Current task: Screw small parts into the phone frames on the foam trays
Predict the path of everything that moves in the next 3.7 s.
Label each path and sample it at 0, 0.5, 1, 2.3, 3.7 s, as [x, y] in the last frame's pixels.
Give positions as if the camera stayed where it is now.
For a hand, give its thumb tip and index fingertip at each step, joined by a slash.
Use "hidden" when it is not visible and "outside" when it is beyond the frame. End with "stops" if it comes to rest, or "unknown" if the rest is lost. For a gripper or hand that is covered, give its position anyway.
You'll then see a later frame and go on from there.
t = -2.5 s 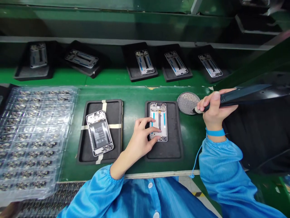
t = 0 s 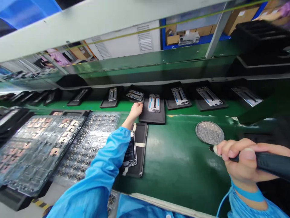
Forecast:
dark electric screwdriver: [261, 161] [251, 152] [288, 156] [266, 156] [249, 125]
black foam tray: [153, 111] [153, 111] [156, 103] [169, 89] [169, 89]
phone frame with blue strips: [154, 104] [154, 105] [156, 97] [169, 87] [169, 87]
black foam tray: [177, 96] [177, 96] [177, 96] [194, 92] [177, 163]
phone frame with blue strips: [179, 96] [179, 96] [179, 96] [197, 90] [182, 163]
black foam tray: [135, 95] [130, 100] [141, 95] stops
phone frame with blue strips: [135, 95] [130, 99] [140, 94] stops
left hand: [144, 103]/[144, 102] [135, 103]/[132, 105] [153, 115]/[153, 105] [180, 110]/[189, 111] [174, 149]/[177, 140]
right hand: [239, 146]/[257, 151] [239, 140]/[255, 144] [241, 135]/[252, 140] [238, 137]/[248, 139] [223, 119]/[230, 123]

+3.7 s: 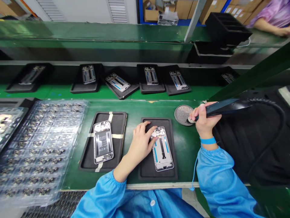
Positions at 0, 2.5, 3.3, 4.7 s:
dark electric screwdriver: [217, 108] [197, 124] [223, 120] [234, 116]
left hand: [154, 137]/[157, 128] [56, 120]/[49, 124] [172, 166]/[177, 166] [162, 160]/[164, 153]
right hand: [198, 104]/[203, 107] [185, 119]/[197, 116] [198, 113]/[202, 113] [220, 103]/[225, 110]

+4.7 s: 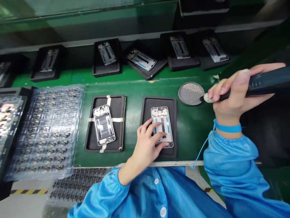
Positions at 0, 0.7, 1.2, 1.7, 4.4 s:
dark electric screwdriver: [256, 85] [241, 80] [241, 87] [202, 118] [219, 108]
black foam tray: [159, 127] [159, 127] [159, 127] [159, 127] [144, 108]
phone frame with blue strips: [162, 127] [162, 127] [162, 127] [162, 127] [147, 105]
left hand: [164, 141]/[166, 135] [161, 129]/[161, 120] [164, 129]/[165, 120] [165, 129]/[166, 120] [125, 102]/[124, 93]
right hand: [238, 69]/[243, 79] [216, 75]/[219, 80] [215, 82]/[222, 85] [176, 128]/[180, 120] [196, 92]/[198, 99]

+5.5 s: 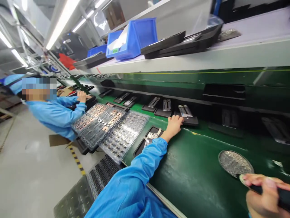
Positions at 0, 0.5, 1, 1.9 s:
dark electric screwdriver: hidden hidden [193, 159] [161, 145]
black foam tray: [187, 114] [188, 170] stops
phone frame with blue strips: [185, 111] [189, 162] [189, 162] hidden
phone frame with black battery: [151, 138] [151, 138] [156, 146] [157, 144]
left hand: [180, 124]/[182, 123] [179, 184]/[179, 175] [156, 153]/[159, 145] [167, 162]/[165, 145]

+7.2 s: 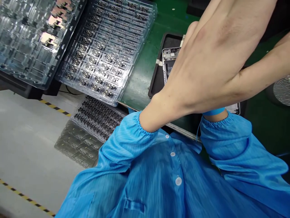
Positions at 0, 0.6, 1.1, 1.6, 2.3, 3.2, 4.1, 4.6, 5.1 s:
dark electric screwdriver: hidden hidden [232, 35] [289, 54] outside outside outside outside outside
black foam tray: hidden hidden hidden [270, 17] [270, 17] [270, 17] [270, 17] outside outside
phone frame with blue strips: hidden hidden hidden [275, 6] [275, 6] [275, 6] [275, 6] outside outside
phone frame with black battery: [171, 65] [171, 65] [175, 72] [173, 73] [167, 68] stops
left hand: [186, 124]/[180, 99] [161, 130]/[186, 124] [163, 79]/[161, 67] [175, 86]/[157, 67] [156, 80]/[147, 66] [204, 86]/[210, 77] [236, 13]/[227, 19] [254, 35]/[259, 32] [225, 35]/[230, 31]

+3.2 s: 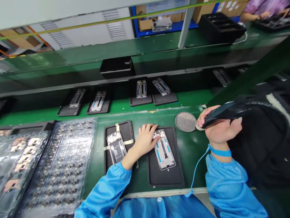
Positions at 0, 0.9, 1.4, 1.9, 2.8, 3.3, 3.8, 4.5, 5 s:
dark electric screwdriver: [223, 114] [221, 113] [220, 112] [228, 119] [220, 117] [212, 122] [203, 127] [187, 127] [186, 121]
black foam tray: [165, 157] [165, 157] [165, 157] [165, 157] [165, 157] [165, 157] [168, 163] [169, 160] [169, 160]
phone frame with blue strips: [164, 149] [164, 149] [164, 149] [164, 149] [164, 149] [164, 149] [170, 153] [173, 151] [173, 151]
black foam tray: [163, 91] [163, 91] [160, 85] [148, 89] [152, 96] stops
phone frame with blue strips: [161, 87] [161, 87] [158, 80] [146, 85] [151, 92] stops
left hand: [158, 136]/[159, 126] [148, 94]/[148, 94] [165, 95]/[168, 90] [151, 102]/[154, 96] [156, 138]/[157, 133] [172, 142]/[171, 134] [167, 136]/[170, 133] stops

